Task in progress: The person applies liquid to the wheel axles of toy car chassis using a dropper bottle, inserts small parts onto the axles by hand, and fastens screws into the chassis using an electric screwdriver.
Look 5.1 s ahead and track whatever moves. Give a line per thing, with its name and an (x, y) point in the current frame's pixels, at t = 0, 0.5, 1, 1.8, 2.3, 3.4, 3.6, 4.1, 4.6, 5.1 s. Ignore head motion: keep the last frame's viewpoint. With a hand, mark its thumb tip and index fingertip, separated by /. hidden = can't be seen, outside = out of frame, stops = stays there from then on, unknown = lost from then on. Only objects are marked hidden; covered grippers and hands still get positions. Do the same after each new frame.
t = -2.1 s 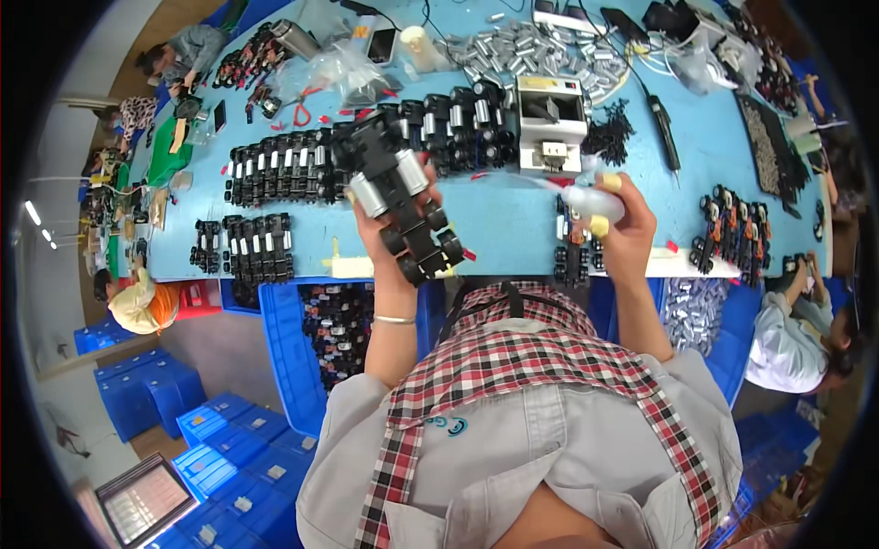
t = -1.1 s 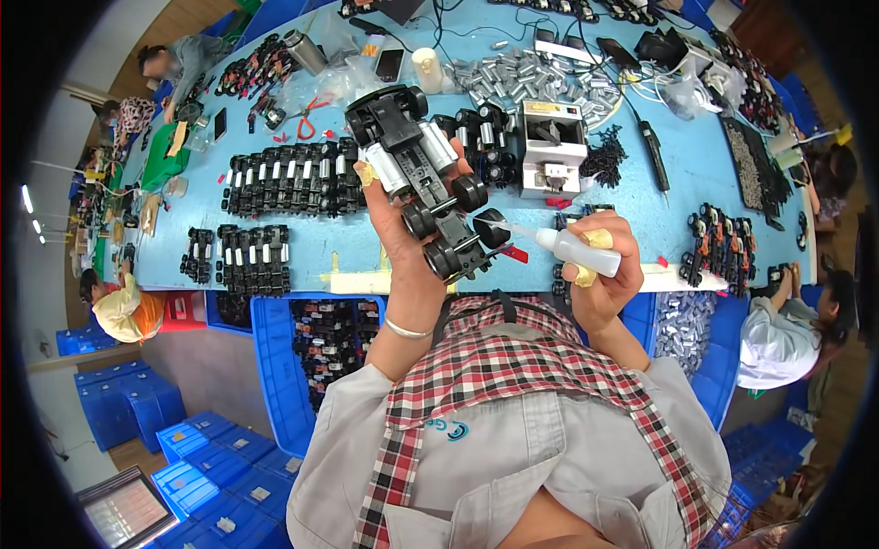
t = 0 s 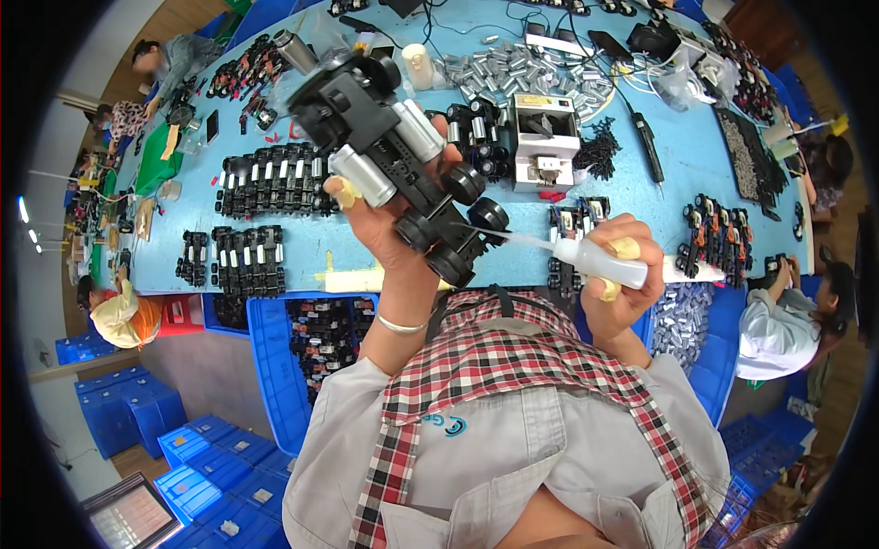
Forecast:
black toy truck with silver tanks: (396, 162) (367, 164) (390, 154) (433, 201) (425, 239) (338, 198) (324, 204) (320, 206) (290, 219) (283, 241)
white plastic dropper bottle: (600, 262) (597, 270) (604, 276) (604, 209) (602, 209) hidden hidden hidden hidden hidden
small black plastic part: hidden hidden hidden hidden (607, 151) (417, 238) (406, 241) (403, 236) hidden hidden
left hand: (315, 194)/(399, 117) (292, 241)/(377, 109) (307, 244)/(391, 104) (404, 200)/(409, 152) (409, 252)/(423, 183) (293, 249)/(347, 165) (286, 253)/(342, 166) (286, 248)/(340, 163) (270, 245)/(316, 175) (301, 237)/(314, 228)
right hand: (575, 289)/(612, 247) (566, 300)/(605, 255) (575, 303)/(612, 259) (609, 213)/(611, 200) (613, 151)/(611, 148) (433, 243)/(434, 234) (422, 247)/(424, 238) (430, 240)/(424, 230) (399, 240)/(388, 234) (390, 239)/(385, 232)

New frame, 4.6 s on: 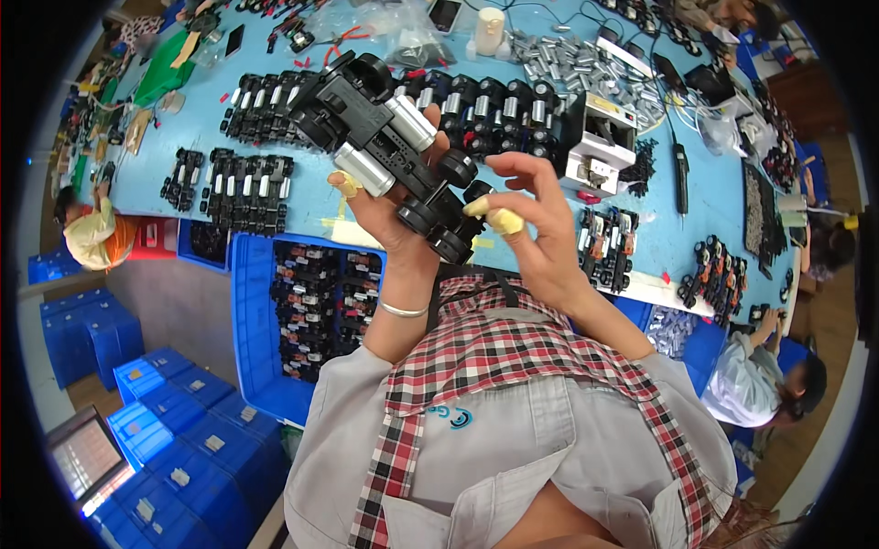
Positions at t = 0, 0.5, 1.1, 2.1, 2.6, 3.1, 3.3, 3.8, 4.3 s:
black toy truck with silver tanks: (389, 155) (329, 181) (287, 192) (301, 196) stops
black toy truck with silver tanks: (592, 246) (592, 246) (592, 246) (493, 220) (606, 191) (618, 192) (624, 194) (632, 193) (672, 195)
white plastic dropper bottle: hidden hidden hidden (671, 222) (697, 293) (688, 291) (691, 292) (697, 296) (713, 314)
left hand: (317, 181)/(390, 111) (325, 178)/(339, 170) (311, 183)/(295, 172) (419, 209)/(466, 186) (479, 141)/(573, 136) (492, 148)/(566, 124) (493, 152)/(570, 126) (496, 148)/(578, 126) (479, 175)/(560, 86)
right hand: (493, 215)/(479, 204) (446, 204)/(440, 195) (560, 265)/(561, 259) (664, 234)/(671, 212) (671, 312)/(690, 272) (654, 308)/(682, 275) (657, 308)/(685, 275) (658, 310)/(689, 280) (676, 336)/(702, 297)

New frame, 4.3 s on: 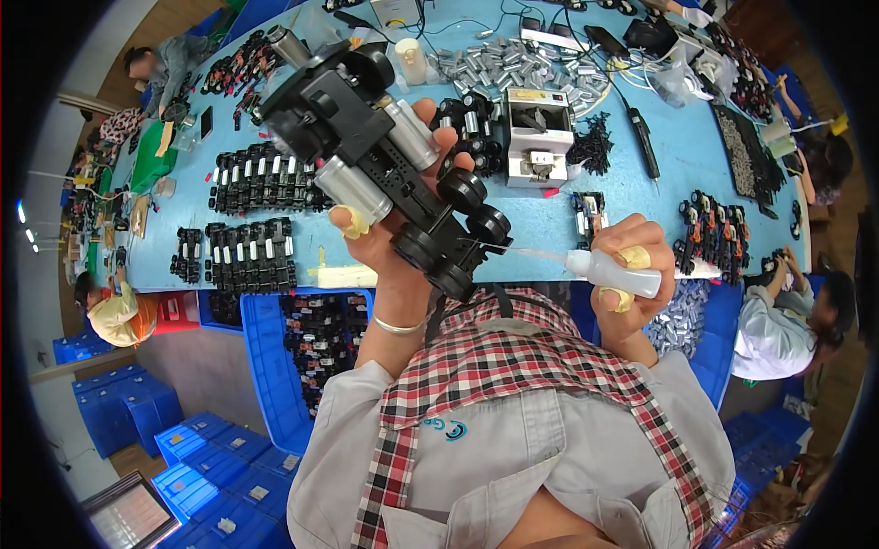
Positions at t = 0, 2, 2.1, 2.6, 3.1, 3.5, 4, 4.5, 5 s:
black toy truck with silver tanks: (387, 172) (467, 205) (467, 213) (438, 216) (385, 160) (327, 186) (325, 192) (323, 201) (317, 202)
white plastic dropper bottle: (614, 273) (607, 190) stops
small black plastic part: hidden hidden hidden (614, 144) (448, 200) (396, 219) (405, 224) (388, 230) hidden
left hand: (314, 213)/(387, 107) (470, 205)/(465, 150) (474, 211)/(467, 154) (428, 216)/(433, 161) (356, 191)/(381, 127) (311, 231)/(329, 143) (290, 234)/(317, 148) (309, 236)/(329, 154) (281, 230)/(307, 174)
right hand: (592, 309)/(620, 257) (601, 204)/(599, 191) (612, 183)/(608, 172) (621, 144)/(618, 140) (469, 209)/(471, 196) (416, 222)/(419, 212) (431, 219)/(417, 203) (410, 226)/(403, 222) (392, 241)/(383, 229)

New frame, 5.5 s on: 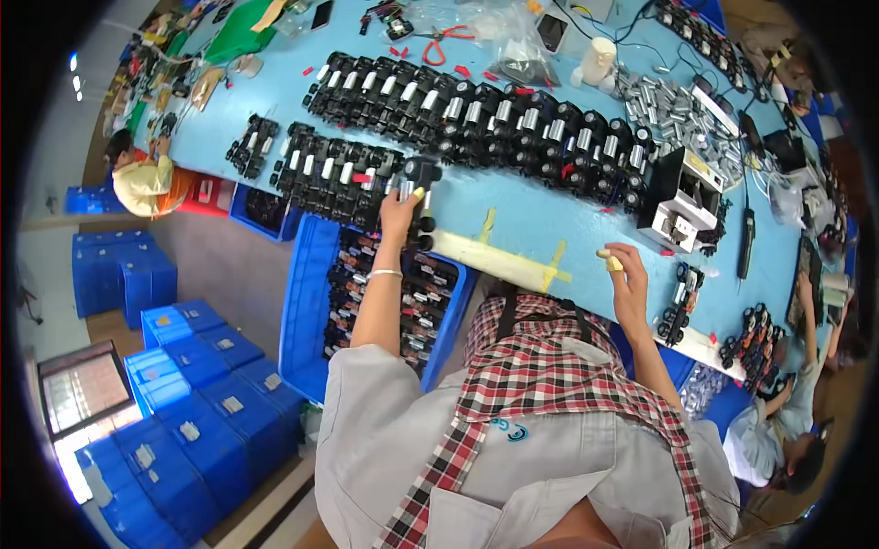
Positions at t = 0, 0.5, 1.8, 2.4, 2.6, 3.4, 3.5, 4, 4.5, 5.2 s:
black toy truck with silver tanks: (412, 199) (397, 187) (409, 200) stops
black toy truck with silver tanks: (680, 302) (680, 302) (688, 282) (693, 297) (695, 294) (705, 290) (713, 287) (724, 268) (743, 259) (751, 245)
white plastic dropper bottle: (706, 269) (706, 269) (751, 373) (738, 396) (738, 395) (737, 382) (740, 380) (760, 369) (745, 371) (745, 361)
left hand: (417, 194)/(410, 194) (427, 185)/(407, 176) (615, 221)/(673, 205) (623, 237)/(678, 211) (616, 223)/(685, 215) (633, 222)/(697, 212) (651, 219)/(710, 222) (667, 208)/(716, 207) (658, 196)/(717, 174) (669, 201)/(717, 165)
right hand: (610, 264)/(604, 256) (679, 330)/(682, 326) (724, 368)/(746, 346) (706, 389)/(735, 374) (705, 391)/(736, 377) (714, 378)/(740, 369) (724, 379)/(745, 367) (759, 373)/(765, 353) (727, 380)/(750, 361) (730, 372)/(755, 353)

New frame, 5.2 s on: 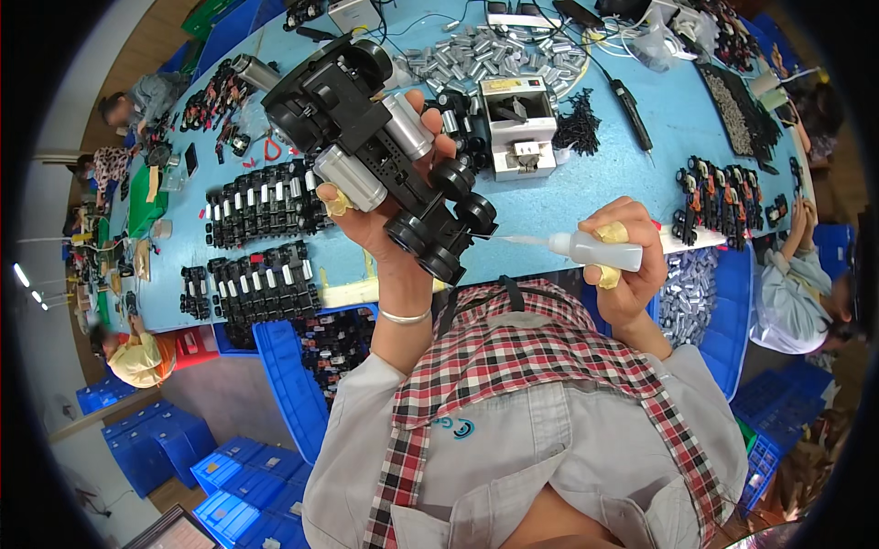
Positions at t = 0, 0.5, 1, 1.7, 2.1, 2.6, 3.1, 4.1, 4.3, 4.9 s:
black toy truck with silver tanks: (382, 161) (405, 147) (434, 125) (466, 119) (496, 110) (498, 143) (469, 156) (346, 210) (318, 218) (311, 227)
white plastic dropper bottle: (597, 250) (625, 240) (646, 212) (634, 169) (573, 180) stops
small black plastic part: hidden hidden hidden hidden hidden (586, 151) (585, 155) (431, 205) (386, 239) (378, 246)
left hand: (311, 199)/(395, 103) (335, 182)/(410, 90) (364, 154)/(430, 73) (407, 111)/(481, 76) (438, 125)/(495, 74) (484, 201)/(474, 95) (434, 197)/(445, 116) (301, 238)/(332, 167) (284, 256)/(303, 179) (283, 268)/(293, 190)
right hand: (572, 276)/(599, 233) (587, 274)/(615, 232) (595, 256)/(626, 221) (631, 187)/(619, 174) (573, 193)/(572, 179) (590, 154)/(593, 148) (590, 153)/(591, 149) (441, 213)/(440, 201) (407, 241)/(399, 230) (396, 248)/(395, 240)

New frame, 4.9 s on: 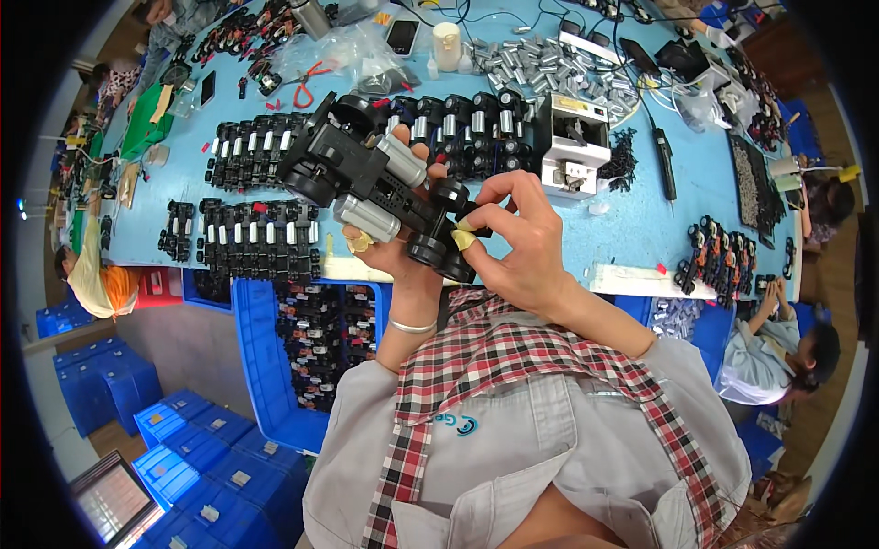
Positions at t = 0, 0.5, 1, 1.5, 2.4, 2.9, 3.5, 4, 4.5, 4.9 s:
black toy truck with silver tanks: (385, 188) (390, 187) (375, 189) (382, 188) (401, 202) (404, 209) (382, 198) (387, 193) (386, 197) (388, 203)
small black plastic part: (455, 229) (456, 230) (458, 220) (455, 221) (464, 214) (469, 210) (465, 234) (451, 233) (451, 238) (449, 241)
left hand: (341, 227)/(369, 140) (344, 232)/(379, 138) (329, 215)/(369, 141) (337, 212)/(381, 142) (346, 222)/(393, 155) (350, 231)/(396, 159) (337, 230)/(374, 152) (337, 223)/(374, 144) (336, 235)/(372, 149) (344, 243)/(368, 156)
right hand: (473, 237)/(478, 229) (473, 234)/(477, 225) (478, 226)/(471, 216) (469, 222)/(473, 208) (509, 191)/(501, 164) (483, 214)/(478, 193) (483, 239)/(483, 224) (468, 243)/(472, 230) (464, 245)/(473, 237) (461, 249)/(468, 240)

